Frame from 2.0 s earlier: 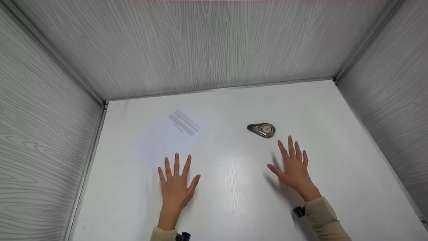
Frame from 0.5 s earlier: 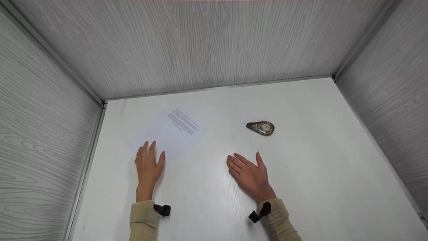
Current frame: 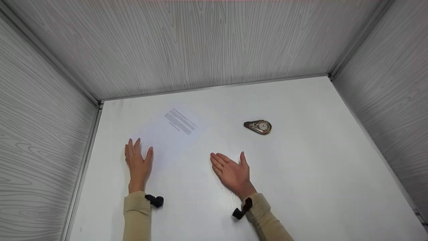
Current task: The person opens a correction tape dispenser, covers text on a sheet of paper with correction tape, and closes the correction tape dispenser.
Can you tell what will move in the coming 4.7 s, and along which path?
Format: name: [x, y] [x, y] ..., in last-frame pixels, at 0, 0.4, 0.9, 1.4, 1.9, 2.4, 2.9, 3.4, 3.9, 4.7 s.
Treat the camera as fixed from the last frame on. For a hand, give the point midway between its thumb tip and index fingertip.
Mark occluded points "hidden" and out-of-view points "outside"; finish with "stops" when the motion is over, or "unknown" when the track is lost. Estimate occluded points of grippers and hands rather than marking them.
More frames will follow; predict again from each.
white printed sheet of paper: [166, 135] [166, 135] [168, 136] [175, 140] [177, 143] [177, 143] [177, 143] [178, 144] [177, 143] [174, 143]
left hand: [143, 141] [143, 139] [148, 140] [150, 141] [152, 143] [152, 143] [147, 142] [149, 144] [149, 144] [141, 145]
right hand: [226, 150] [221, 149] [215, 147] [214, 147] [212, 148] [212, 148] [205, 150] stops

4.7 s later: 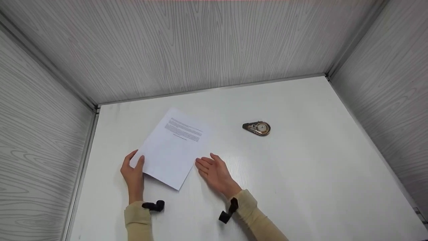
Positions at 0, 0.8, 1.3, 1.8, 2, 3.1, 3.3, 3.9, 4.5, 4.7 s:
white printed sheet of paper: [173, 147] [185, 155] [192, 147] [211, 155] [216, 159] [217, 159] [219, 158] [223, 158] [220, 155] [220, 154]
left hand: [139, 150] [150, 157] [164, 166] [190, 183] [195, 188] [193, 180] [196, 181] [199, 181] [201, 178] [201, 177]
right hand: [203, 153] [193, 159] [210, 150] [231, 155] [235, 158] [237, 154] [240, 156] [241, 157] [238, 155] [238, 154]

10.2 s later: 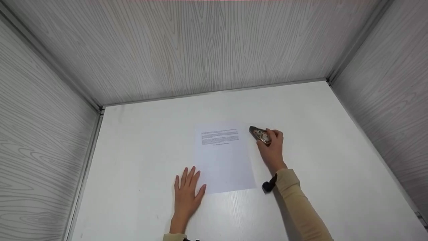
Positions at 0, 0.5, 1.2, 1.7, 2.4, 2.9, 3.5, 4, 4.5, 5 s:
correction tape dispenser: [261, 135] [260, 139] [248, 148] [237, 158] [219, 172] [212, 179] [214, 182] [214, 183] [214, 183] [219, 180]
small dark dispenser cap: [252, 129] [249, 132] [235, 139] [224, 150] [205, 166] [199, 174] [198, 177] [195, 180] [192, 180] [187, 179]
left hand: [200, 175] [200, 175] [201, 176] [201, 176] [199, 173] [198, 172] [199, 173] [198, 177] [195, 176] [189, 173]
right hand: [259, 131] [258, 135] [244, 143] [233, 153] [216, 167] [209, 174] [209, 177] [209, 179] [211, 179] [214, 176]

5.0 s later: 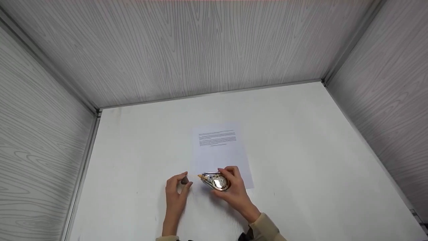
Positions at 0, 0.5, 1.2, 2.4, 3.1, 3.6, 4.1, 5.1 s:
correction tape dispenser: [216, 181] [218, 180] [221, 178] [224, 170] [221, 170] [220, 171] [219, 168] [223, 170]
left hand: [187, 175] [182, 171] [180, 174] [188, 168] [208, 169] [210, 169] [209, 169] [215, 170]
right hand: [211, 177] [213, 176] [215, 174] [220, 165] [218, 165] [217, 166] [219, 162] [225, 159]

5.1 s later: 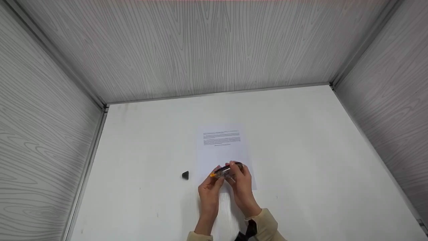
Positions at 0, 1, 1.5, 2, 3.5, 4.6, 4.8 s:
white printed sheet of paper: [224, 156] [224, 156] [229, 159] [232, 162] stops
correction tape dispenser: [227, 170] [242, 158] [247, 145] [245, 139] [236, 137] stops
left hand: [219, 169] [216, 176] [224, 180] [228, 183] [227, 183] unknown
right hand: [229, 159] [243, 148] [249, 136] [246, 131] [232, 129] stops

